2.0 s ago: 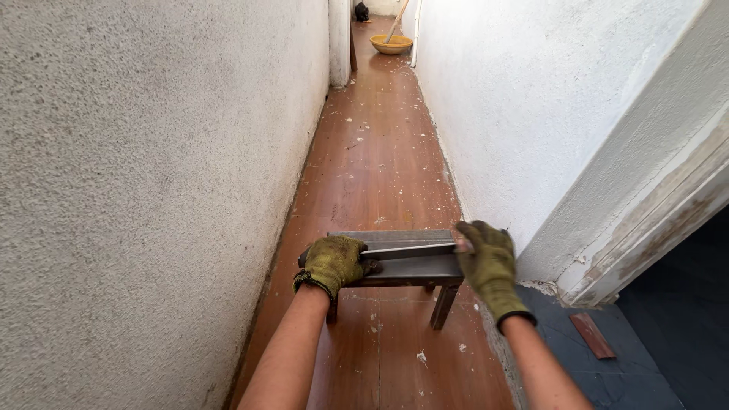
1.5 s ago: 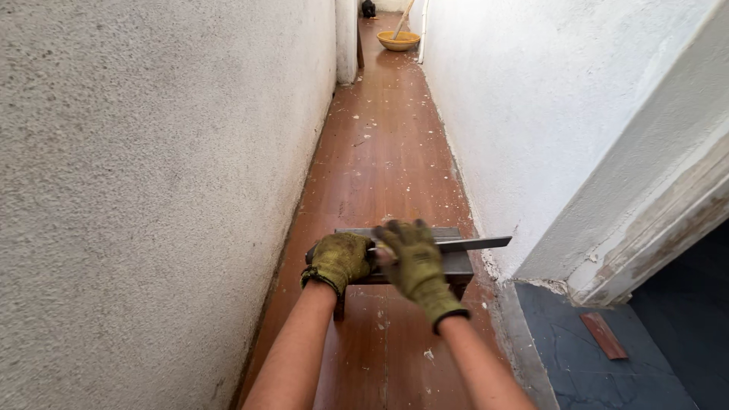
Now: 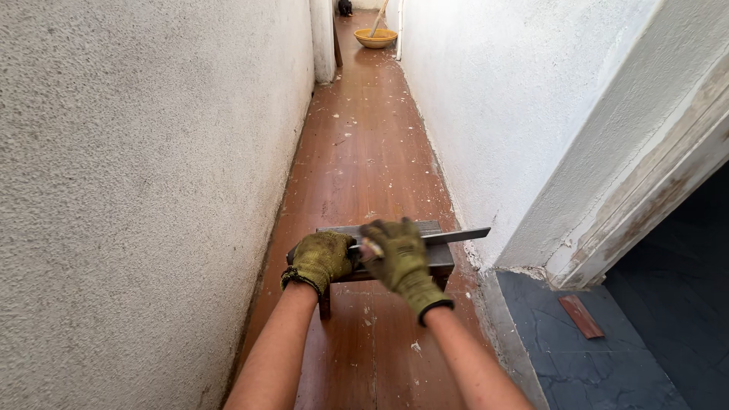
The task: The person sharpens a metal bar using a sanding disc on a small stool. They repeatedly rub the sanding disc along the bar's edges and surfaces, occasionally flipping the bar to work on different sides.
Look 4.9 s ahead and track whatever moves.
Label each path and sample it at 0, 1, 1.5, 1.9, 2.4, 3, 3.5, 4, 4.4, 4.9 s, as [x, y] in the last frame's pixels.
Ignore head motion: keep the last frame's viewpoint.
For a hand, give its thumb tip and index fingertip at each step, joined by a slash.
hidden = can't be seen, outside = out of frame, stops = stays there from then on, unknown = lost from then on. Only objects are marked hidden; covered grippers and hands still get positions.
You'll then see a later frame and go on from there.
long flat metal bar: [424, 239] [392, 247] [426, 242] [392, 249] stops
round yellow sanding disc: [371, 248] [465, 232] [380, 253] [523, 242] [512, 311] [464, 326] [441, 332] [441, 332] [441, 332] [495, 324]
reddish-brown rectangular sanding strip: [581, 317] [581, 317] [581, 317] [581, 317] [581, 317] [581, 317] [560, 315] [545, 313] [551, 310] [558, 307]
right hand: [370, 247]/[368, 230] [456, 221]/[461, 215] [369, 252]/[369, 231] [516, 237]/[523, 237] [499, 317]/[513, 293] [464, 333]/[461, 307] [548, 314]/[573, 299] [537, 321]/[553, 303] [495, 314]/[488, 307] [426, 341]/[434, 320]

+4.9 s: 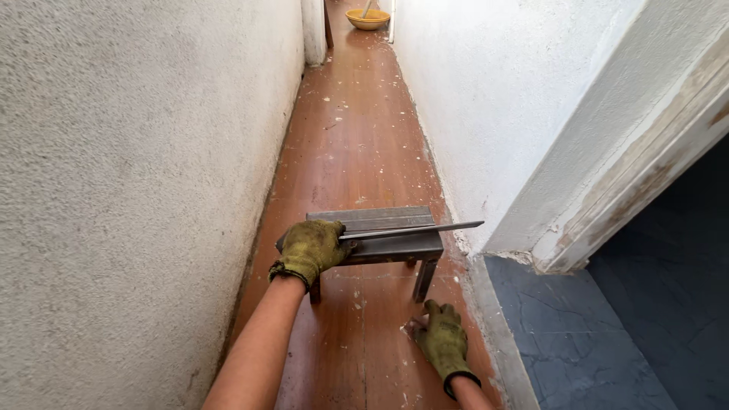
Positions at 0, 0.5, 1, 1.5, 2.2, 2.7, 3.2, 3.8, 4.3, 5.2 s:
round yellow sanding disc: [485, 312] [531, 305] [537, 310] [537, 310] [537, 310] [537, 310] [537, 310] [537, 310] [537, 310] [451, 321]
reddish-brown rectangular sanding strip: [546, 294] [554, 291] [451, 228] [417, 234] [429, 234] [393, 240] [394, 238] [396, 237] [423, 240] [454, 308]
left hand: [355, 248]/[336, 240] [356, 250]/[338, 241] [356, 251]/[336, 240] [354, 254]/[335, 243] [357, 263]/[337, 244] stops
right hand: [416, 329]/[424, 309] [553, 286]/[552, 285] [452, 228]/[474, 220] [408, 243]/[421, 215] [435, 234]/[437, 225] [404, 268]/[392, 236] [398, 265]/[405, 243] [402, 265]/[390, 242] [427, 245]/[429, 228] [473, 310]/[469, 299]

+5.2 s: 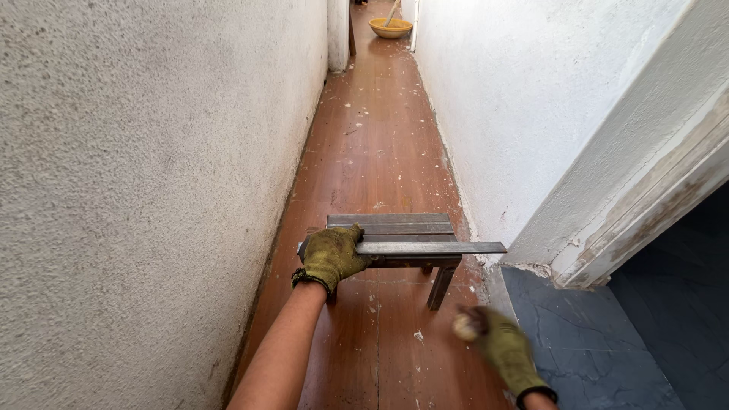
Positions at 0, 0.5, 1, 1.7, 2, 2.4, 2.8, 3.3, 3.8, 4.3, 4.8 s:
round yellow sanding disc: [465, 327] [356, 332] [389, 296] [383, 289] stops
reddish-brown rectangular sanding strip: [469, 313] hidden hidden hidden [420, 243] [428, 244] [419, 233] [437, 240] [420, 232] [442, 243] [425, 237]
right hand: [487, 317]/[484, 306] [415, 321]/[402, 307] [382, 317]/[369, 299] [401, 290]/[398, 273] [434, 260]/[417, 236] [432, 268]/[436, 237] [434, 269]/[410, 246] [445, 265]/[434, 240] [447, 266]/[411, 242] [454, 266]/[442, 244] [443, 261]/[417, 237]

